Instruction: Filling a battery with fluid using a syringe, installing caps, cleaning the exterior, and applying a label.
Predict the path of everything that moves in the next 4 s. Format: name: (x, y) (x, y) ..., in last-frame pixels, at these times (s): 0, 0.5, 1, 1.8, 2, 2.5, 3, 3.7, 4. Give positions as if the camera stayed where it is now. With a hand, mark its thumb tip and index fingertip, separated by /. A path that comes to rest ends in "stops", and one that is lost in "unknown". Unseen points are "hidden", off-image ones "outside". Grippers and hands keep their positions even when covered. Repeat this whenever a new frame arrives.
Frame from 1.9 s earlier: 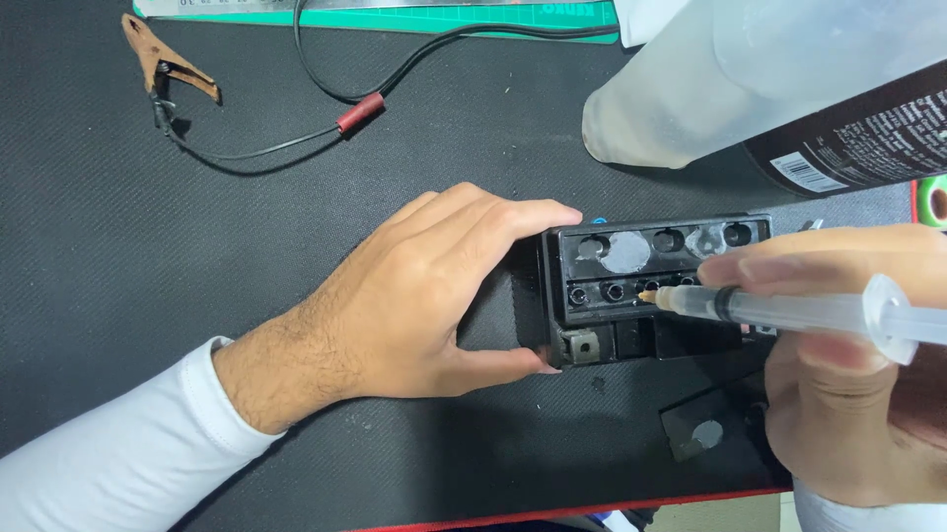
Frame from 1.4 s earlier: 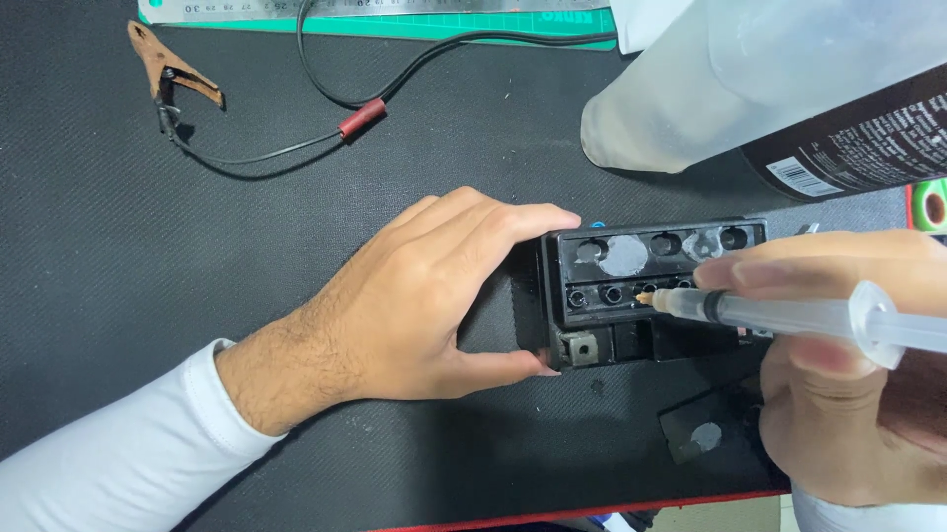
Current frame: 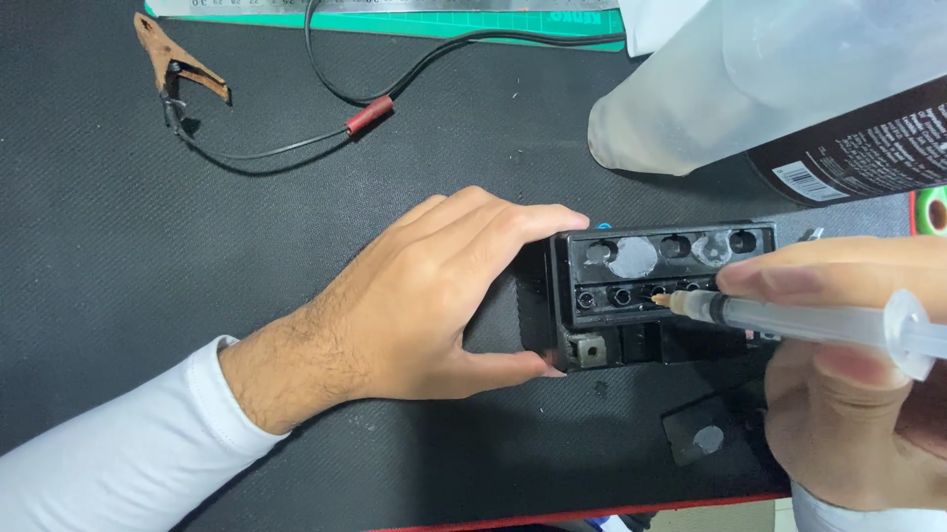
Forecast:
large clear syringe: (811, 321) (807, 320) (803, 320) (797, 316) (799, 315) (822, 310) outside outside outside
black battery with open filler ports: (663, 296) (663, 296) (663, 296) (663, 296) (663, 296) (663, 296) (663, 296) (677, 314) (676, 317)
left hand: (557, 367)/(577, 226) (556, 367)/(578, 225) (554, 369)/(576, 226) (555, 369)/(577, 227) (553, 368)/(577, 226) (561, 366)/(582, 225) (565, 373)/(586, 225) (559, 388)/(594, 211) (556, 378)/(592, 215)
right hand: (872, 334)/(779, 291) (880, 358)/(776, 287) (872, 350)/(770, 291) (867, 341)/(769, 285) (864, 338)/(767, 286) (915, 339)/(789, 275) outside outside outside

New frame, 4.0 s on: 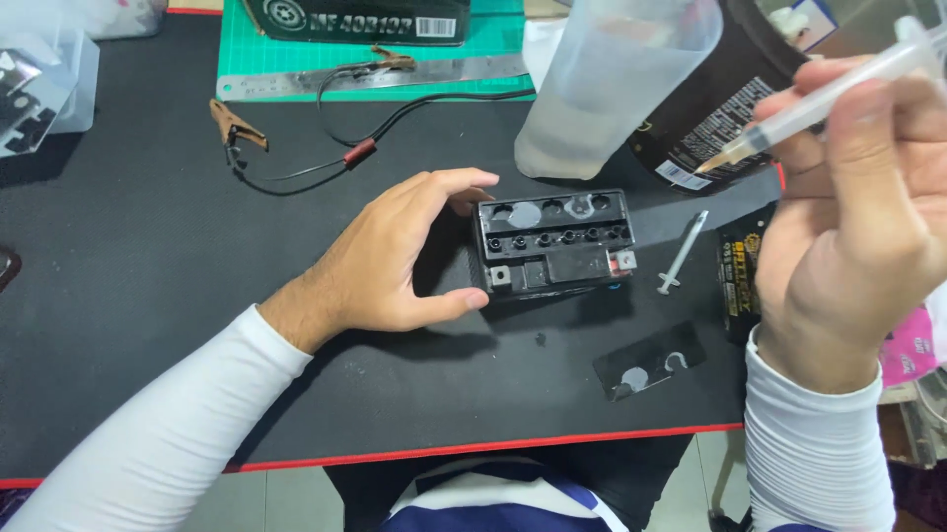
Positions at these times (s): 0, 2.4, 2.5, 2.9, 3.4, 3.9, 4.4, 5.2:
large clear syringe: (821, 100) hidden hidden outside (799, 42) outside (638, 253) (638, 253)
black battery with open filler ports: (553, 245) (543, 238) (543, 238) (543, 238) (543, 238) (550, 240) (530, 253) (525, 254)
left hand: (484, 300)/(490, 183) (472, 309)/(484, 194) (471, 310)/(484, 194) (471, 312)/(481, 193) (469, 311)/(479, 193) (492, 310)/(491, 198) (473, 310)/(465, 224) (468, 322)/(455, 231)

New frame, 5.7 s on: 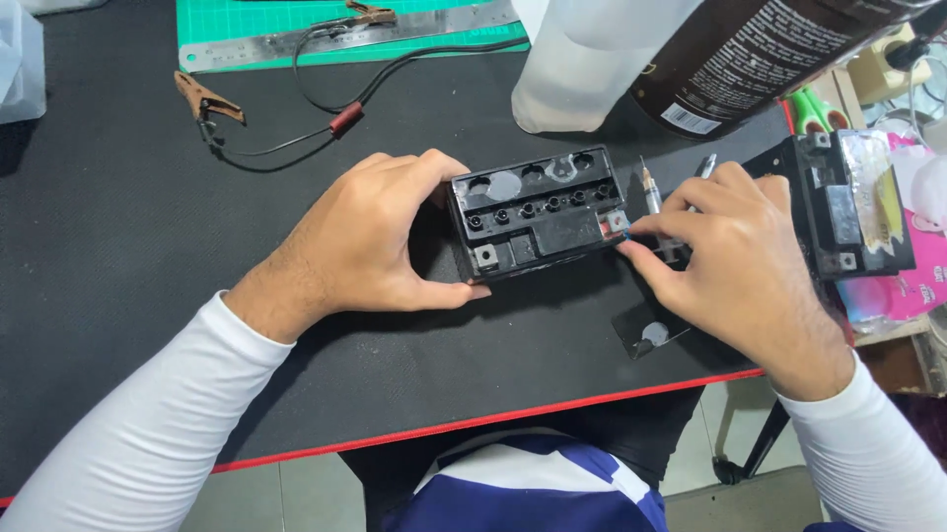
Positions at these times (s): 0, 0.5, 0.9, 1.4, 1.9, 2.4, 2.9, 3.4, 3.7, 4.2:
small blue cap: (627, 236) (636, 238) (645, 239) (601, 234) (550, 228) (491, 221) (478, 221) (465, 221) stops
left hand: (482, 297)/(461, 192) (486, 313)/(462, 184) (504, 252)/(469, 167) (603, 284)/(616, 278) (480, 231)/(477, 256) (452, 210)/(455, 233) (447, 201)/(437, 245) (478, 257)/(444, 212) (472, 265)/(443, 210) (476, 265)/(445, 222)
right hand: (621, 247)/(634, 235) (636, 232)/(642, 244) (650, 240)/(654, 248) (634, 280)/(643, 262) (614, 227)/(620, 220) (514, 216)/(506, 215) (509, 213)/(499, 215) (497, 222)/(480, 213) (493, 222)/(472, 221) (501, 224)/(483, 221)

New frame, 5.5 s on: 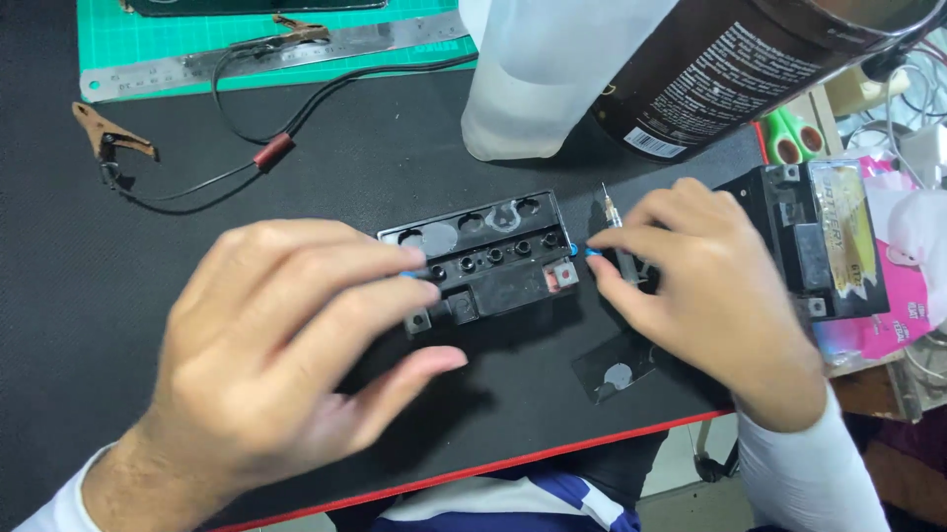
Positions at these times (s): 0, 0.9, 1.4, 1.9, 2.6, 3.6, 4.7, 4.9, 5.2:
small blue cap: (590, 251) hidden hidden (416, 275) (411, 270) hidden hidden hidden hidden
small blue cap: hidden hidden hidden hidden hidden hidden (552, 277) (515, 294) (451, 276)
left hand: (462, 353)/(422, 292) (427, 276)/(415, 274) (438, 264)/(435, 274) (408, 278)/(408, 264) (401, 285)/(373, 288) (419, 315)/(414, 275) (438, 256)/(469, 242) (444, 277)/(468, 263) (447, 269)/(449, 256)
right hand: (595, 262)/(594, 246) (513, 248)/(501, 249) (468, 264)/(450, 274) (478, 257)/(447, 270) (477, 266)/(444, 273) (717, 146)/(688, 145) (566, 269)/(543, 262) (531, 288)/(510, 284) (534, 262)/(512, 245)

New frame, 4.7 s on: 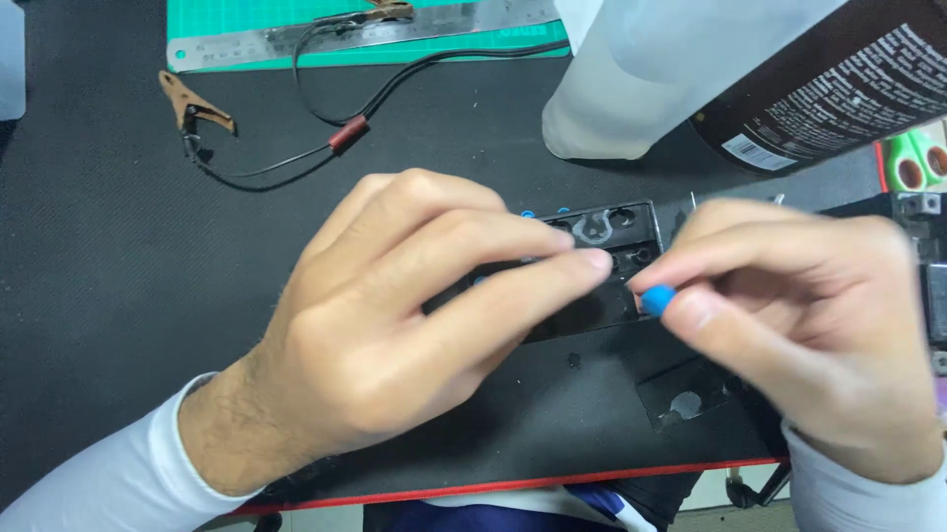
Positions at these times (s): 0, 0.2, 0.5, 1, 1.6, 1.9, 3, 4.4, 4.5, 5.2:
small blue cap: (657, 300) (614, 312) (593, 297) (558, 273) stops
left hand: (552, 272)/(586, 259) (565, 300)/(586, 283) (566, 290)/(564, 273) (503, 240)/(537, 258) (525, 273)/(558, 253) (523, 271)/(509, 282) (566, 337)/(540, 256) (514, 244)/(544, 275) (517, 252)/(543, 285) (549, 261)/(540, 297)
right hand: (669, 291)/(641, 278) (624, 306)/(600, 299) (634, 279)/(608, 256) (638, 268)/(621, 260) (605, 263)/(579, 272) (616, 268)/(575, 275) (662, 279)/(682, 268) (674, 256)/(657, 257) (660, 261)/(639, 265) (647, 264)/(610, 268)

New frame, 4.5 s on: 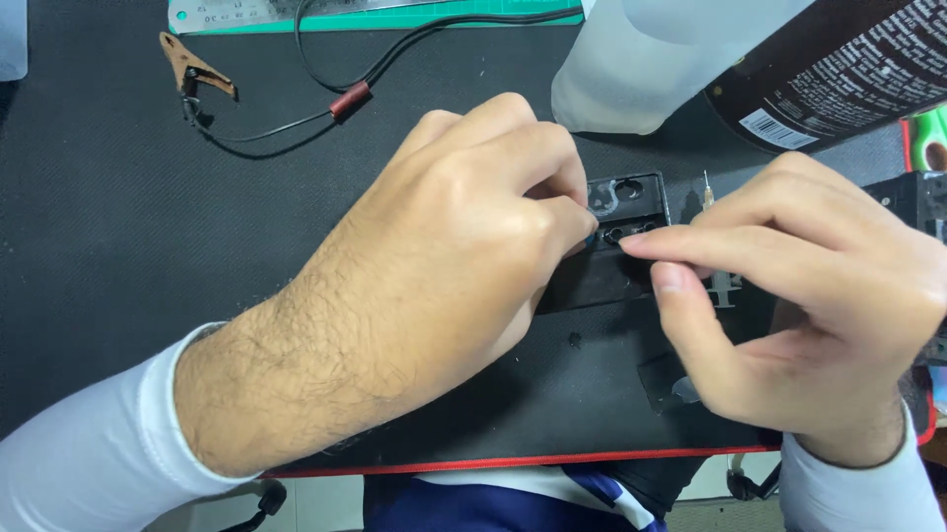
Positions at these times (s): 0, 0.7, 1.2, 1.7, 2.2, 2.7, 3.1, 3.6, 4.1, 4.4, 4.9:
black battery with open filler ports: (580, 251) (580, 251) (580, 251) (579, 254) (509, 322) (522, 330) stops
small blue cap: (589, 237) (586, 236) (583, 239) (507, 333) (507, 333) (507, 333) hidden hidden hidden hidden hidden
small blue cap: (569, 183) (569, 183) (569, 183) (569, 183) (569, 183) (565, 193) (626, 280) hidden hidden hidden (523, 319)
left hand: (515, 221)/(539, 255) (546, 227)/(535, 264) (574, 263)/(537, 265) (553, 316)/(592, 176) (448, 381)/(526, 241) (516, 398)/(495, 213) (496, 284)/(534, 285) (506, 336)/(513, 332) (508, 300)/(511, 325) (512, 304)/(504, 323) (508, 332)/(467, 341)
right hand: (663, 233)/(641, 237) (649, 237)/(611, 240) (647, 236)/(621, 223) (700, 281)/(653, 160) (696, 172)/(663, 156) (575, 200)/(576, 185) (636, 272)/(619, 278) (595, 312)/(564, 321) (586, 312)/(568, 306) (591, 317)/(561, 321) (593, 321)/(552, 316)

